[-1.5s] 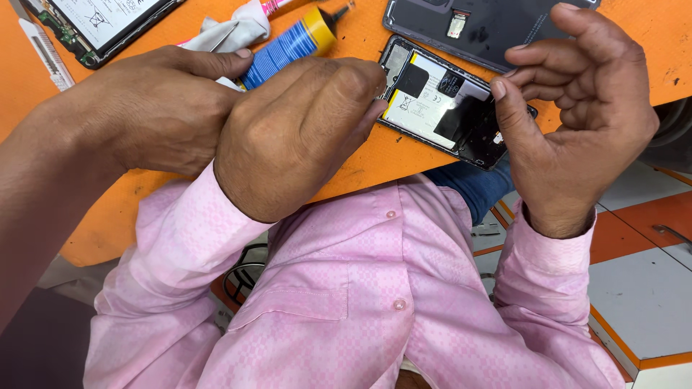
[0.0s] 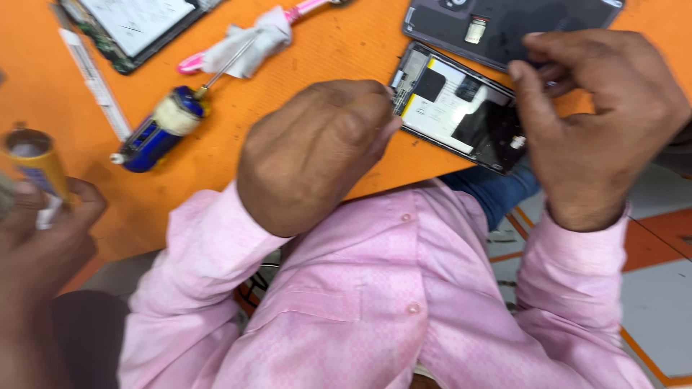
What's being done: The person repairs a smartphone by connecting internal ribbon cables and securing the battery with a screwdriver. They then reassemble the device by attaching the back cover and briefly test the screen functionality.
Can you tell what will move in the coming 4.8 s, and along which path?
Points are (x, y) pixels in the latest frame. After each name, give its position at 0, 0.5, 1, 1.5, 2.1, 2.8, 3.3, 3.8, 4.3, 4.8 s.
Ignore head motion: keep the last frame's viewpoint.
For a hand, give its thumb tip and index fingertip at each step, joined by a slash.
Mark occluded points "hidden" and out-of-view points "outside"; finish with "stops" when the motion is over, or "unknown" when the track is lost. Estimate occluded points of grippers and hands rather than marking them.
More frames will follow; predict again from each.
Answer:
black precision screwdriver: hidden hidden hidden hidden hidden hidden hidden (322, 123) (336, 127) (340, 128)
left hand: (386, 114)/(388, 97) (379, 117)/(377, 106) (384, 145)/(404, 112) (391, 138)/(400, 113) (386, 139)/(399, 113) (392, 131)/(397, 130) (380, 140)/(389, 120) (364, 129)/(303, 102) (380, 140)/(319, 111) (381, 143)/(321, 110)
right hand: (534, 87)/(542, 56) (540, 82)/(546, 55) (547, 76)/(552, 57) (549, 22)/(560, 46) (576, 13)/(573, 29) (560, 27)/(559, 18) (568, 14)/(563, 5) (450, 112)/(464, 100) (429, 129)/(440, 113) (430, 129)/(441, 115)

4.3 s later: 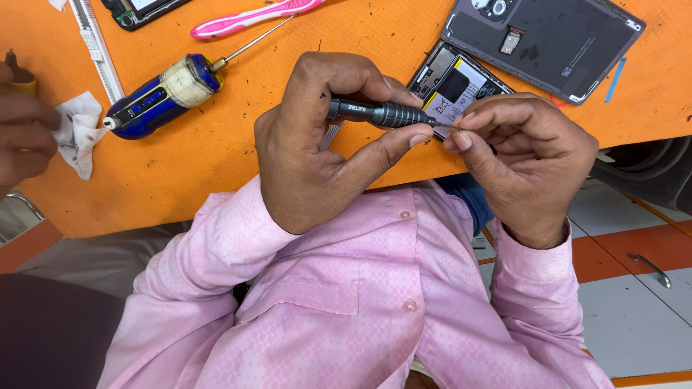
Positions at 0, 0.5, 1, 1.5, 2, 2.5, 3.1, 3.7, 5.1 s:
black precision screwdriver: (381, 113) (384, 115) (387, 118) (398, 132) (402, 131) (413, 136) hidden hidden hidden
left hand: (420, 133)/(370, 94) (420, 136)/(371, 94) (421, 138)/(384, 90) (429, 146)/(403, 106) (431, 147)/(400, 103) (444, 152)/(411, 116) (404, 142)/(419, 120) (415, 149)/(440, 126) (428, 162)/(447, 142)
right hand: (461, 130)/(474, 115) (462, 131)/(474, 118) (458, 130)/(469, 118) (455, 128)/(471, 116) (449, 129)/(465, 118) (445, 127)/(463, 123) (458, 120)/(484, 100) (456, 122)/(483, 95) (448, 123)/(475, 97)

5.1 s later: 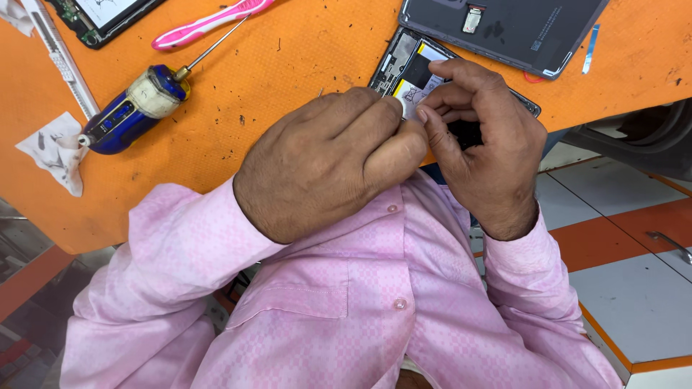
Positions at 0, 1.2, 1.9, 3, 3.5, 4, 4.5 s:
black precision screwdriver: hidden (343, 107) (344, 106) (361, 104) hidden hidden hidden
left hand: (394, 153)/(408, 131) (373, 119)/(327, 89) (374, 121)/(329, 85) (370, 105)/(353, 88) (379, 107)/(362, 82) (378, 131)/(390, 107) (381, 117)/(392, 92)
right hand: (421, 106)/(444, 75) (439, 116)/(484, 84) (444, 113)/(489, 85) (435, 100)/(479, 41) (429, 99)/(465, 46) (428, 101)/(461, 47) (541, 3)/(557, 1)

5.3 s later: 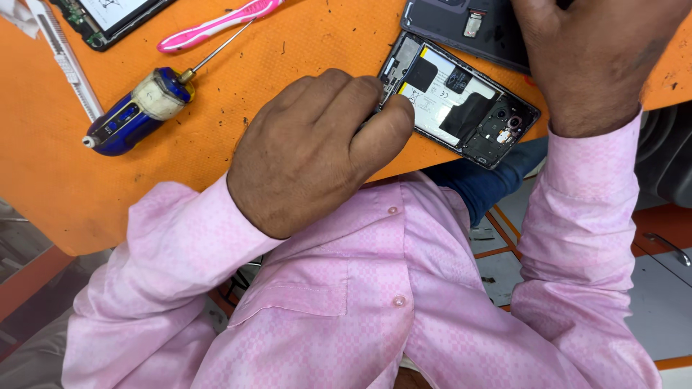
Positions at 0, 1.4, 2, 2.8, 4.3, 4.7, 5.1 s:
black precision screwdriver: hidden (346, 130) (352, 144) (387, 98) hidden hidden hidden
black smartphone with open back: (458, 102) (458, 102) (458, 102) (443, 96) (472, 95) stops
left hand: (383, 142)/(402, 109) (379, 143)/(344, 103) (391, 159)/(334, 118) (388, 106)/(380, 83) (411, 114)/(415, 89) (413, 115)/(422, 87) (425, 121)/(435, 100)
right hand: outside/(555, 13) (449, 125)/(466, 93) (426, 142)/(449, 120) (427, 123)/(457, 88) (424, 127)/(452, 97) (428, 130)/(449, 100) (418, 137)/(446, 99)

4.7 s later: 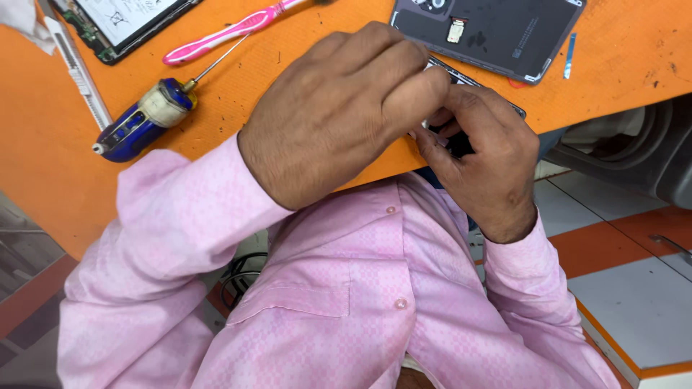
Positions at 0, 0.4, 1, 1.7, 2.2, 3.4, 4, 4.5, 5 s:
black precision screwdriver: hidden hidden (263, 85) (268, 132) stops
black smartphone with open back: (454, 82) (454, 85) (400, 103) (388, 111) (409, 136) (418, 128) (412, 137) (404, 139) (400, 159)
small SIM card tray: (456, 30) (456, 30) (456, 30) (456, 30) (456, 30) (456, 30) (456, 30) (400, 55) (331, 85)
left hand: (401, 105)/(409, 77) (412, 110)/(421, 88) (255, 111)/(243, 97) (95, 134)/(47, 129) unknown
right hand: (414, 124)/(433, 95) (406, 131)/(431, 94) (407, 148)/(423, 85) (413, 148)/(403, 84) (423, 176)/(420, 113) (467, 74)/(484, 39) (400, 161)/(435, 105) (394, 163)/(418, 98) (403, 157)/(420, 121)

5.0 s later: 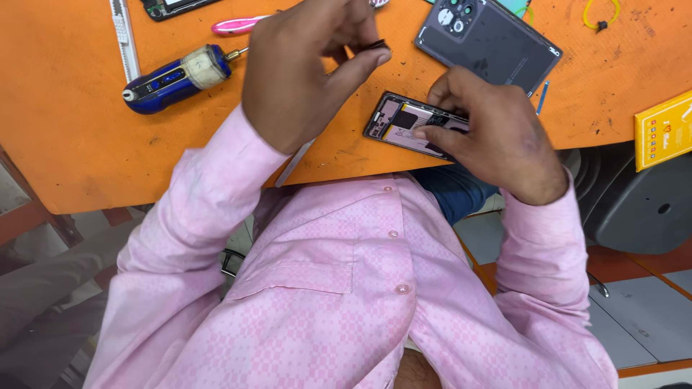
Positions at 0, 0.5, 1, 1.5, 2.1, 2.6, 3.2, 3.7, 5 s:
black smartphone with open back: (422, 128) (466, 157) (467, 155) (470, 154) (466, 151) (464, 150) (481, 89) (471, 94) (477, 98)
small SIM card tray: (373, 45) (417, 155) (435, 174) hidden hidden hidden hidden hidden hidden
left hand: (380, 55)/(364, 32) (406, 161)/(391, 130) (412, 192)/(424, 173) (410, 175)/(427, 159) (414, 198)/(409, 136) (433, 156)/(449, 153) (434, 126)/(445, 119) (432, 129)/(441, 122) (440, 131)/(449, 123)
right hand: (418, 133)/(440, 100) (467, 146)/(477, 144) (462, 147)/(473, 140) (459, 149)/(479, 141) (476, 147)/(483, 145) (440, 186)/(440, 191) (491, 144)/(503, 122) (492, 140)/(499, 119) (496, 144)/(502, 126)

